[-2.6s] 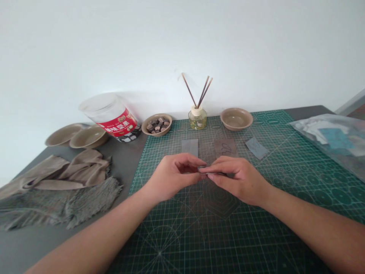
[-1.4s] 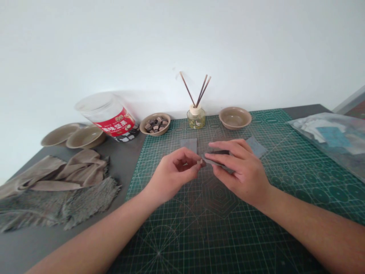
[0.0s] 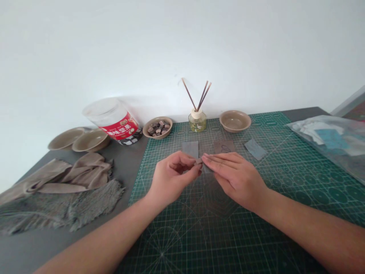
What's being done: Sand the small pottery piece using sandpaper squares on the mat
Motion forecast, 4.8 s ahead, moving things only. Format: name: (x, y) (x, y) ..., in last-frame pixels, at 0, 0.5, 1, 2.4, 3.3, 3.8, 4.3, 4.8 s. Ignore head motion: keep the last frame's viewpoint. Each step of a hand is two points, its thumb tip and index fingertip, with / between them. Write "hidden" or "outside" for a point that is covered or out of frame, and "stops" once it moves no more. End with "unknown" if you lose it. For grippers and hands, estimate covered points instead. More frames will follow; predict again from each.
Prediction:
creased light grey sandpaper square: (206, 167) (201, 178) (205, 176) (204, 167) (203, 172) (208, 168) (210, 164) (215, 165)
right hand: (215, 171)/(200, 163) (212, 178)/(193, 166) (212, 175)/(194, 163) (211, 170)/(197, 157) (212, 175)/(195, 162) (214, 175)/(199, 161) (218, 168)/(202, 156) (220, 166)/(205, 157)

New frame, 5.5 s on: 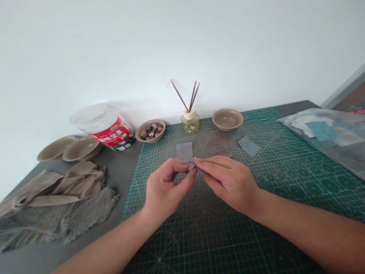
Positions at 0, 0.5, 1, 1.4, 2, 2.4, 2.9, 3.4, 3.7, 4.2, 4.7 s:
small brown pottery piece: (191, 166) (186, 163) (189, 166) (189, 165) (191, 169) (183, 159) (193, 161) (196, 169) (195, 171) hidden hidden
creased light grey sandpaper square: (201, 170) (215, 161) (200, 170) (206, 162) (202, 165) (214, 165) (216, 164) (208, 164) (206, 167) (205, 169) (206, 171)
left hand: (193, 174)/(190, 175) (187, 169)/(183, 171) (191, 171)/(186, 174) (191, 172)/(186, 174) (193, 173)/(185, 176) (189, 164)/(179, 165) (195, 170)/(192, 159) (200, 179)/(196, 169) (200, 179)/(196, 171) (200, 178)/(199, 172) (202, 181)/(200, 174)
right hand: (205, 174)/(190, 164) (210, 163)/(200, 151) (205, 176)/(190, 160) (208, 168)/(196, 153) (205, 168)/(194, 159) (212, 163)/(219, 161) (210, 161)/(212, 158) (204, 176)/(204, 171) (203, 177)/(202, 177) (205, 177)/(198, 175) (204, 179)/(197, 177)

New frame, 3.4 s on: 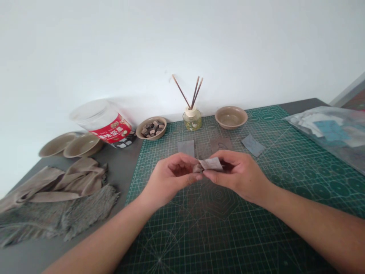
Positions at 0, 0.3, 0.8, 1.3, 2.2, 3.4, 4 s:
creased light grey sandpaper square: (211, 164) (208, 167) (208, 169) (208, 170) (209, 174) (207, 172) (208, 170)
left hand: (202, 178)/(198, 168) (202, 179)/(198, 170) (202, 178)/(201, 171) (204, 181)/(202, 173) (203, 184)/(203, 176) (203, 181)/(203, 172) (205, 180)/(201, 175)
right hand: (206, 176)/(206, 171) (205, 177)/(204, 177) (207, 177)/(200, 175) (206, 179)/(199, 177) (207, 182)/(198, 180) (206, 181)/(199, 181) (207, 177)/(198, 173)

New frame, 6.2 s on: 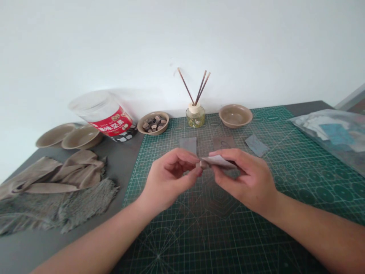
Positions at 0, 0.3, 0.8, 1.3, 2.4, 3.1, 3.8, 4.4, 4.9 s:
small brown pottery piece: (204, 164) (200, 165) (198, 160) (195, 162) (197, 162) (200, 164) (207, 174) (210, 169) (210, 175)
creased light grey sandpaper square: (218, 161) (206, 167) (207, 166) (203, 170) (207, 169) (203, 191) (203, 191) (203, 191) (201, 185)
left hand: (202, 171)/(199, 166) (202, 171)/(202, 168) (201, 166)/(196, 167) (199, 167)/(193, 168) (198, 169)/(195, 166) (198, 174)/(198, 162) (204, 189)/(204, 167) (197, 180)/(204, 159) (196, 186)/(205, 179)
right hand: (216, 169)/(212, 161) (212, 173)/(200, 164) (214, 172)/(201, 165) (213, 175)/(200, 171) (214, 173)/(199, 164) (210, 167)/(204, 159) (212, 180)/(213, 180) (211, 181)/(210, 171) (212, 183)/(209, 176)

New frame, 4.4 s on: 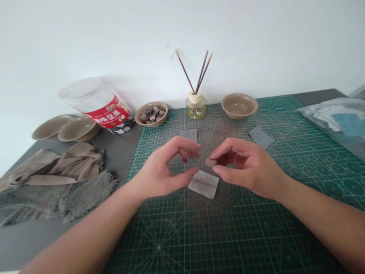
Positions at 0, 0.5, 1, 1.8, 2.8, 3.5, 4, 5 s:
small brown pottery piece: (211, 162) (211, 168) (219, 155) (200, 170) hidden (209, 170) (208, 170) (206, 170)
creased light grey sandpaper square: (204, 183) (201, 179) (198, 167) (198, 172) stops
left hand: (198, 173)/(205, 151) (196, 179)/(206, 172) (197, 164)/(202, 150) (195, 174)/(199, 169) (192, 173)/(197, 166) stops
right hand: (212, 174)/(211, 164) (213, 176)/(210, 169) (223, 161)/(221, 154) (203, 179)/(205, 181) (207, 176)/(212, 181) (209, 176)/(213, 181) (210, 177)/(212, 182) (206, 177)/(206, 181)

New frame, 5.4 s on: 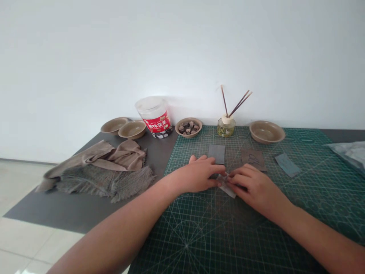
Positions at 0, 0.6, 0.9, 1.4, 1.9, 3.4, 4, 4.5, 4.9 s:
small brown pottery piece: (226, 179) hidden hidden hidden hidden hidden hidden (224, 166) (227, 168)
creased light grey sandpaper square: (226, 186) (228, 186) (228, 185) (226, 183) (225, 182) (232, 186) (233, 177) stops
left hand: (223, 185)/(225, 179) (222, 187)/(225, 179) (221, 187)/(225, 178) (221, 184)/(224, 178) (221, 185)/(225, 178) (222, 172)/(226, 176) (228, 174)/(224, 175) (222, 170)/(230, 168) (225, 173)/(228, 169)
right hand: (231, 187)/(232, 191) (232, 190)/(234, 194) (233, 189)/(236, 193) (233, 192)/(236, 196) (230, 188)/(235, 192) (237, 193)/(231, 178) (237, 190)/(234, 173) (243, 184)/(245, 184) (240, 185)/(243, 184)

